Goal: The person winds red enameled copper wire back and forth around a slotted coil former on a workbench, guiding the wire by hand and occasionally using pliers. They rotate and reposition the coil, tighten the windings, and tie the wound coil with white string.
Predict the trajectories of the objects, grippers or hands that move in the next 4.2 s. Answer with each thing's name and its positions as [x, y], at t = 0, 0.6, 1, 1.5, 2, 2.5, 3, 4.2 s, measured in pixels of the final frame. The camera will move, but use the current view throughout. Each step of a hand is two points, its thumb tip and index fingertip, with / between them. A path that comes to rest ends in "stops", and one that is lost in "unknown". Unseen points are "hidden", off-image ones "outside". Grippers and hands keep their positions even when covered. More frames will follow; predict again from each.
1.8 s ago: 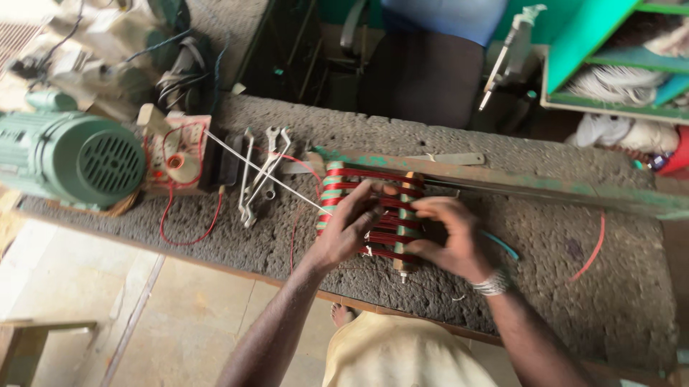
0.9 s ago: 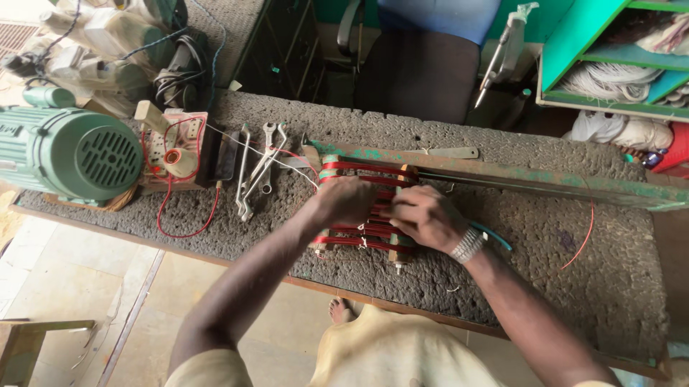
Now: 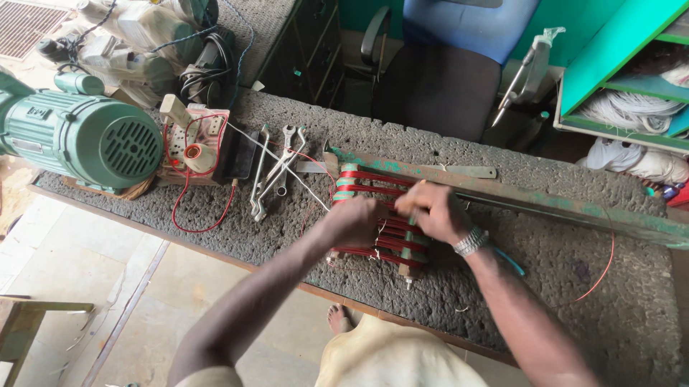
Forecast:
white string: [280, 162] [271, 166] [280, 178] [276, 177] [278, 171] [281, 171] [279, 173] [273, 175]
left hand: [378, 231]/[381, 223] [366, 212]/[360, 215] [385, 224]/[383, 220] [377, 223]/[373, 222] [380, 223]/[377, 218] [384, 214]/[383, 216] [378, 217]/[375, 217] [378, 225]/[370, 219]
right hand: [397, 211]/[396, 207] [391, 227]/[394, 225] [390, 216]/[395, 216] [378, 229]/[380, 219] [384, 222]/[391, 217] [394, 229]/[396, 226] [385, 221]/[383, 211] [403, 215]/[409, 217]

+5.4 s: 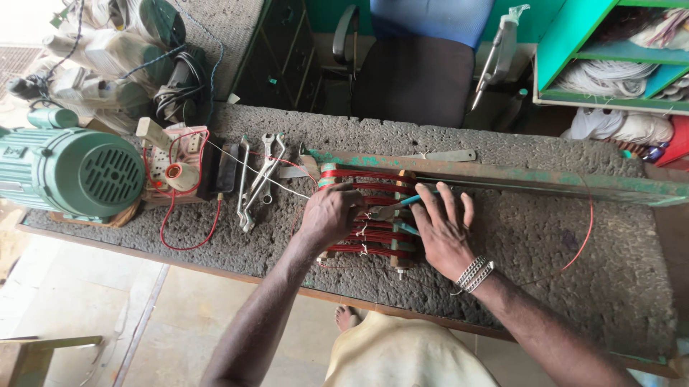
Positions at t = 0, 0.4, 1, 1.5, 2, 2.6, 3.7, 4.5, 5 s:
pliers with teal handles: [398, 212] [393, 217] [459, 227] [485, 234] stops
white string: [261, 172] [260, 174] [263, 165] [283, 168] [292, 175] [271, 167] [263, 161] [264, 157] [260, 165]
left hand: [361, 208]/[360, 207] [358, 209]/[360, 206] [374, 203]/[383, 173] [405, 216]/[409, 188] [420, 224]/[425, 216] [388, 186]/[394, 187] [364, 201]/[359, 199] [366, 205]/[370, 197] [360, 190]/[355, 192]
right hand: [429, 226]/[416, 205] [420, 228]/[412, 220] [467, 241]/[472, 224] [410, 215]/[414, 211] [468, 219]/[471, 218] [432, 241]/[441, 182] [379, 193]/[383, 189] [385, 208]/[374, 202] [373, 206]/[375, 205]

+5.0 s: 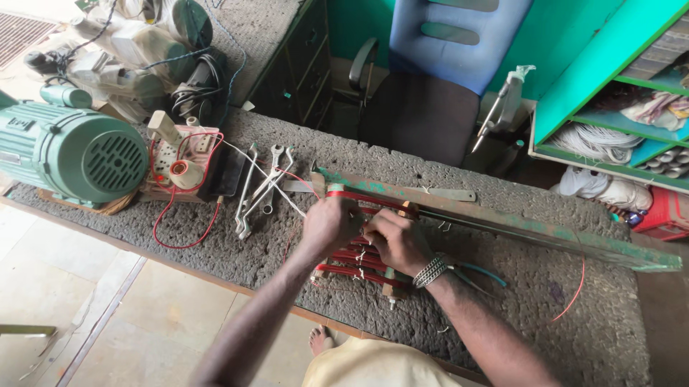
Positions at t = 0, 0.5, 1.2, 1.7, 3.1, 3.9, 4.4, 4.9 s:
pliers with teal handles: [474, 275] [474, 275] [474, 275] [474, 275] [474, 275] [474, 275] [474, 275] [460, 280]
left hand: [359, 214]/[354, 215] [365, 223]/[362, 222] [360, 225]/[356, 222] [360, 224]/[357, 222] [360, 217]/[356, 221] [363, 219]/[360, 217] [365, 225]/[353, 231] [364, 223]/[366, 222]
right hand: [371, 232]/[373, 231] [374, 217]/[380, 214] [372, 220]/[376, 217] [371, 220]/[376, 218] [370, 221]/[375, 216] [364, 231]/[373, 222] [393, 218]/[403, 218] [473, 300]/[476, 292]

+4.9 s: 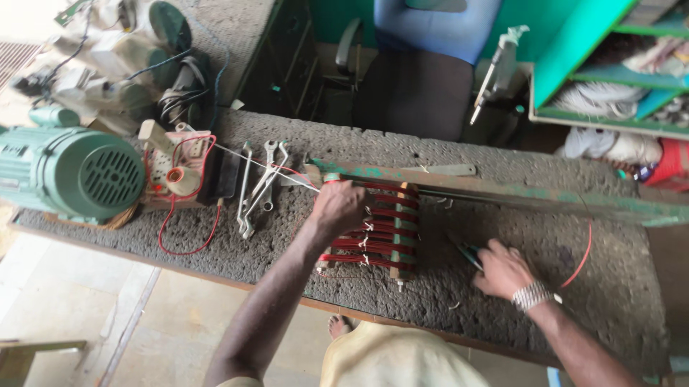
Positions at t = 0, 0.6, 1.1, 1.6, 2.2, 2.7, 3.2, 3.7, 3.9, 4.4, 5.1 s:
pliers with teal handles: [469, 255] [420, 216] [424, 214] [400, 210] [392, 212] [393, 215] [429, 232] [495, 262] stops
white string: [267, 168] [262, 165] [267, 162] [263, 161] [261, 161] [259, 159] [279, 181] [272, 164] stops
left hand: [366, 208]/[369, 207] [368, 205]/[368, 203] [367, 194]/[353, 203] [358, 196]/[339, 206] [353, 200]/[355, 201] [350, 182]/[351, 185] [399, 208]/[415, 191] [382, 187]/[384, 184] [378, 189]/[378, 190] [376, 191]/[363, 191] [369, 198]/[375, 190]
right hand: [485, 273]/[486, 265] [443, 241]/[420, 213] [443, 240]/[428, 212] [427, 232]/[409, 209] [410, 227]/[397, 208] [418, 223]/[408, 217] [440, 243]/[447, 217] [426, 205]/[429, 199] [433, 213]/[438, 192] [383, 204]/[376, 204] [379, 179]/[383, 179]

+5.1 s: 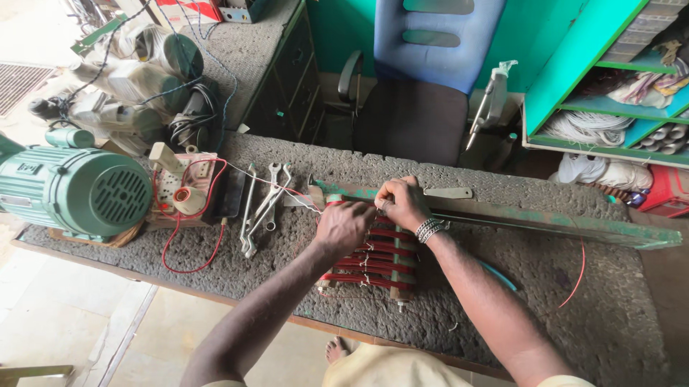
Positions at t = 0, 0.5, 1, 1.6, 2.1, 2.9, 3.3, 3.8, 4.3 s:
left hand: [368, 219]/[374, 211] [368, 222]/[375, 216] [374, 212]/[361, 210] [357, 210]/[355, 211] [370, 217]/[371, 214] [364, 218]/[361, 217] [364, 218]/[362, 215] [369, 221]/[363, 223] [374, 208]/[373, 203]
right hand: [378, 201]/[382, 201] [386, 225]/[379, 222] [386, 225]/[376, 224] [376, 220]/[377, 220] [377, 205]/[380, 205] [372, 220]/[377, 212] [374, 220]/[379, 211] [384, 196]/[387, 195] [377, 203]/[382, 201]

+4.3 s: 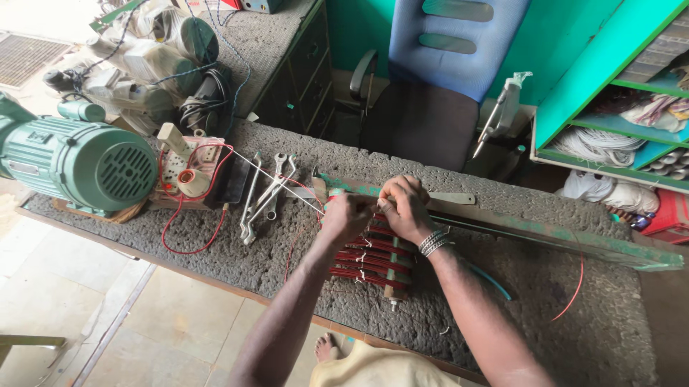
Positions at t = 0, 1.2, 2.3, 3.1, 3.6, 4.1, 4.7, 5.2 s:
pliers with teal handles: [488, 279] [488, 279] [457, 256] [394, 216] [407, 218] [495, 273] stops
white string: [278, 182] [276, 184] [274, 174] [273, 174] [267, 170] [284, 173] [279, 175] [279, 175]
left hand: [376, 207]/[376, 202] [368, 213]/[362, 214] [366, 203]/[359, 209] [359, 203]/[362, 204] [349, 186]/[352, 190] [389, 202]/[400, 184] [388, 197]/[389, 186] [389, 200]/[386, 172]
right hand: [380, 202]/[385, 201] [375, 209]/[382, 208] [457, 287]/[460, 282] [429, 245]/[402, 219] [431, 240]/[422, 232] [431, 257]/[438, 233] [395, 223]/[413, 186] [390, 206]/[395, 189]

